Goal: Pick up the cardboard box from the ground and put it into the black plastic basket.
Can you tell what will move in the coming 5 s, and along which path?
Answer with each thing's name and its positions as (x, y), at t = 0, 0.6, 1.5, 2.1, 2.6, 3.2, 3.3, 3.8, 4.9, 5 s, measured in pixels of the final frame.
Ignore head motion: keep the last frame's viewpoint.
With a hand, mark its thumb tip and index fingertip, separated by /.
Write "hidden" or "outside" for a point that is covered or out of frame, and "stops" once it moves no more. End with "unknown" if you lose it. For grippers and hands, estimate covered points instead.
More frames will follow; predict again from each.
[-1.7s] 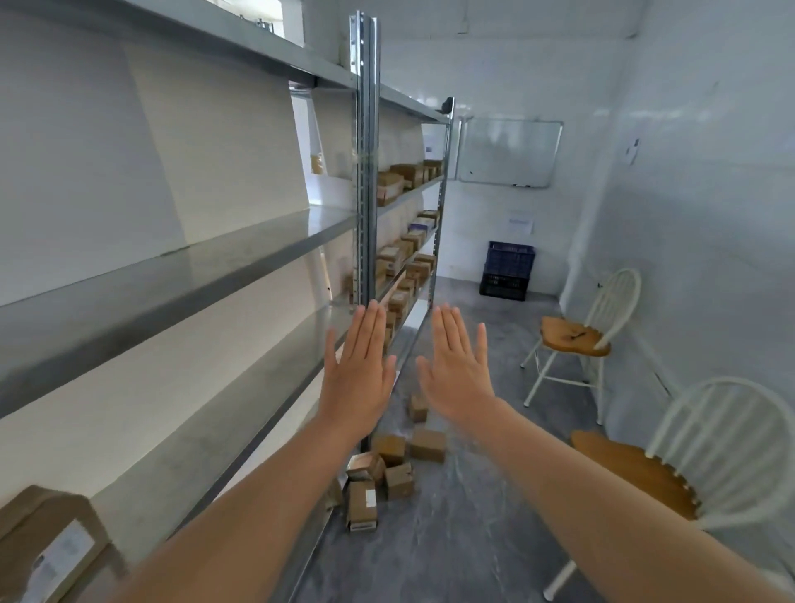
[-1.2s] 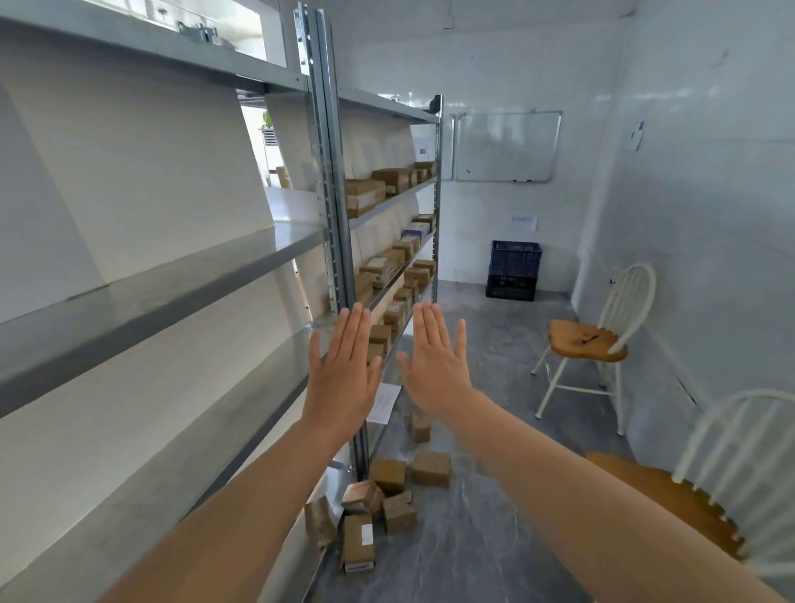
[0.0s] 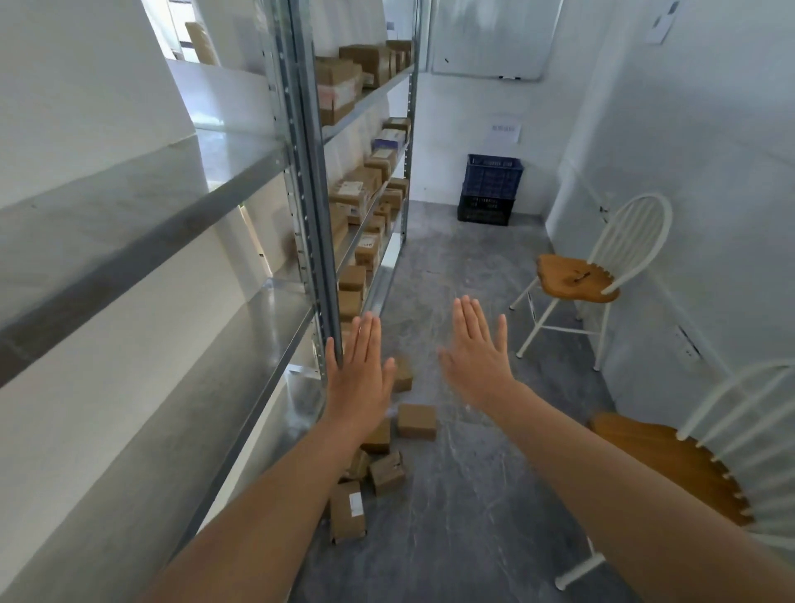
cardboard box with scribbled-out label: (416, 421) (416, 421) (416, 421) (416, 421) (416, 421) (416, 421) (416, 421) (416, 421) (397, 353) (388, 334)
left hand: (388, 354)/(372, 315) (431, 307)/(418, 274) (475, 289)/(460, 265) (462, 279)/(445, 264) (418, 294)/(397, 289) (421, 345)/(404, 345) (426, 365)/(410, 364) (416, 402)/(403, 402) (384, 362)/(385, 361) (375, 348)/(374, 349)
right hand: (443, 341)/(462, 299) (470, 306)/(484, 271) (509, 300)/(514, 273) (483, 284)/(485, 262) (446, 287)/(442, 270) (456, 331)/(448, 322) (459, 350)/(452, 342) (452, 387)/(450, 383) (412, 325)/(408, 326) (403, 303)/(400, 305)

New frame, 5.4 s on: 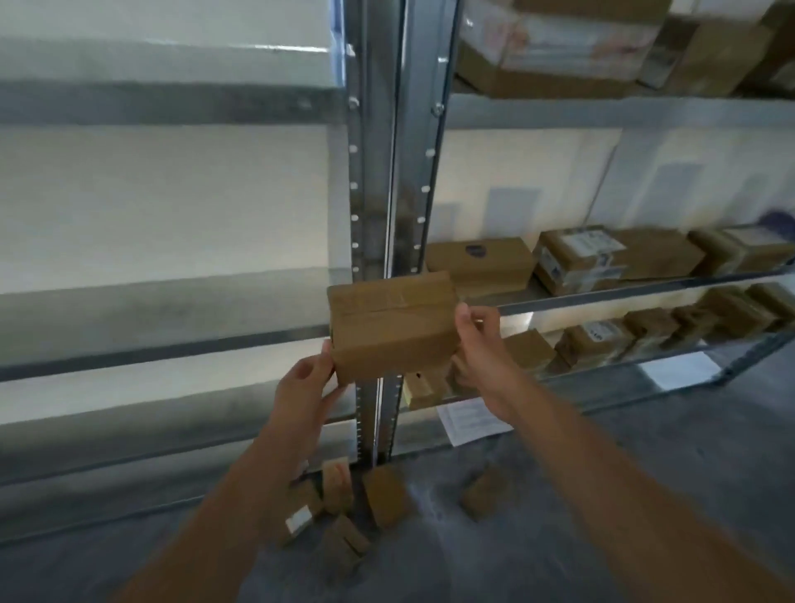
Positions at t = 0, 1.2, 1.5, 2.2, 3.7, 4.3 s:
cardboard box with scribbled-out label: (394, 326) outside outside hidden hidden hidden
left hand: (330, 351)/(335, 361) outside outside unknown
right hand: (463, 302)/(461, 315) outside outside outside outside outside

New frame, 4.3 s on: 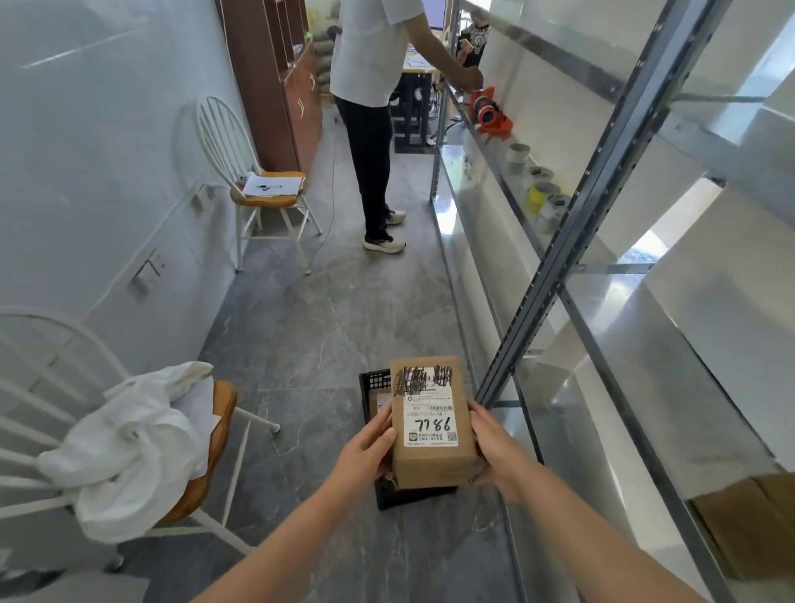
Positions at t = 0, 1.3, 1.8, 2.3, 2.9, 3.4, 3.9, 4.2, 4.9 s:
cardboard box with scribbled-out label: (431, 420) (416, 368) (405, 411) (398, 445) (389, 447) (390, 412) (390, 412) hidden hidden
left hand: (394, 433)/(394, 403) (396, 381)/(398, 370) (389, 423)/(392, 420) (392, 457)/(386, 455) (402, 469)/(382, 450) (388, 413)/(382, 403) (411, 253)/(403, 230) (434, 168)/(426, 137) (471, 145)/(468, 105)
right hand: (466, 408)/(456, 398) (442, 373)/(436, 374) (423, 407)/(421, 415) (406, 451)/(405, 451) (400, 453)/(399, 448) (397, 411)/(394, 399) (420, 257)/(424, 236) (458, 172)/(465, 141) (504, 149)/(534, 107)

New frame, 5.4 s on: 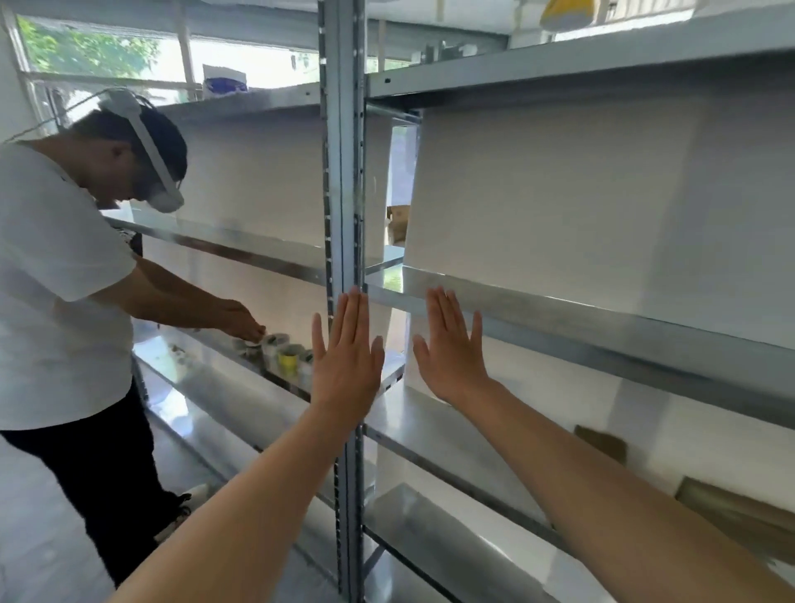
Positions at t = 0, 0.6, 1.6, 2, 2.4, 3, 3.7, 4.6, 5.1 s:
left hand: (374, 335)/(354, 294) outside unknown
right hand: (420, 331)/(436, 287) outside unknown

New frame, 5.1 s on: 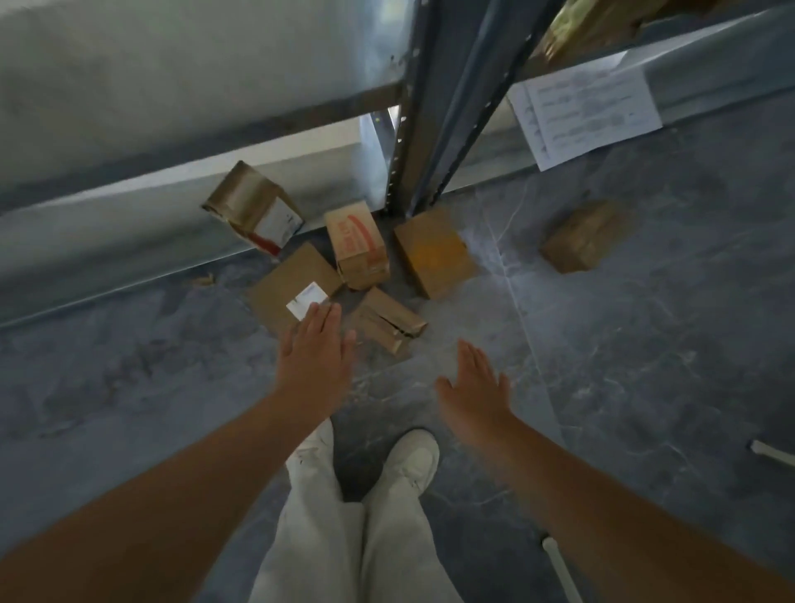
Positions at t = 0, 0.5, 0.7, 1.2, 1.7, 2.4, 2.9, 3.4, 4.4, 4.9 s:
small torn cardboard box with yellow-marked label: (388, 322) (392, 323) (397, 344) (436, 274) hidden hidden hidden hidden hidden hidden
left hand: (347, 330)/(332, 302) (372, 309)/(373, 303) (372, 326)/(374, 333) (317, 199)/(338, 228) unknown
right hand: (439, 369)/(460, 333) (414, 335)/(416, 335) (422, 358)/(420, 348) (535, 290)/(516, 277) unknown

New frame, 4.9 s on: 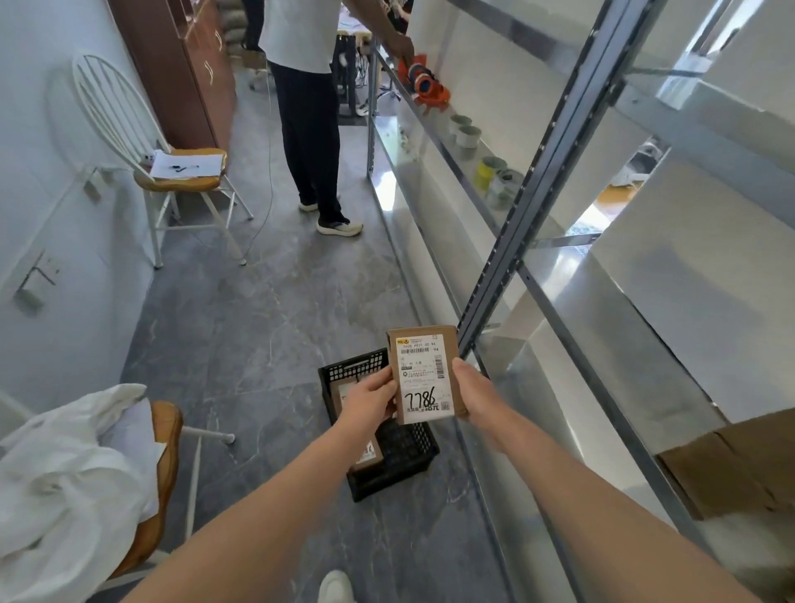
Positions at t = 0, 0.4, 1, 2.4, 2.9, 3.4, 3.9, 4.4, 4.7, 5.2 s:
small torn cardboard box with yellow-marked label: (426, 374) (407, 332) (427, 308) (387, 423) (382, 406) (380, 361) hidden hidden hidden hidden
left hand: (392, 386)/(397, 367) (381, 354)/(387, 339) (404, 339)/(401, 325) (383, 433)/(382, 427) (384, 409)/(372, 402) (360, 316)/(352, 304) (387, 93)/(374, 54) outside (501, 38)/outside (744, 86)/outside
right hand: (455, 359)/(432, 377) (435, 328)/(420, 346) (443, 305)/(434, 318) (393, 423)/(402, 417) (381, 422)/(386, 402) (379, 312)/(380, 296) (431, 80)/(443, 47) outside (552, 38)/outside outside

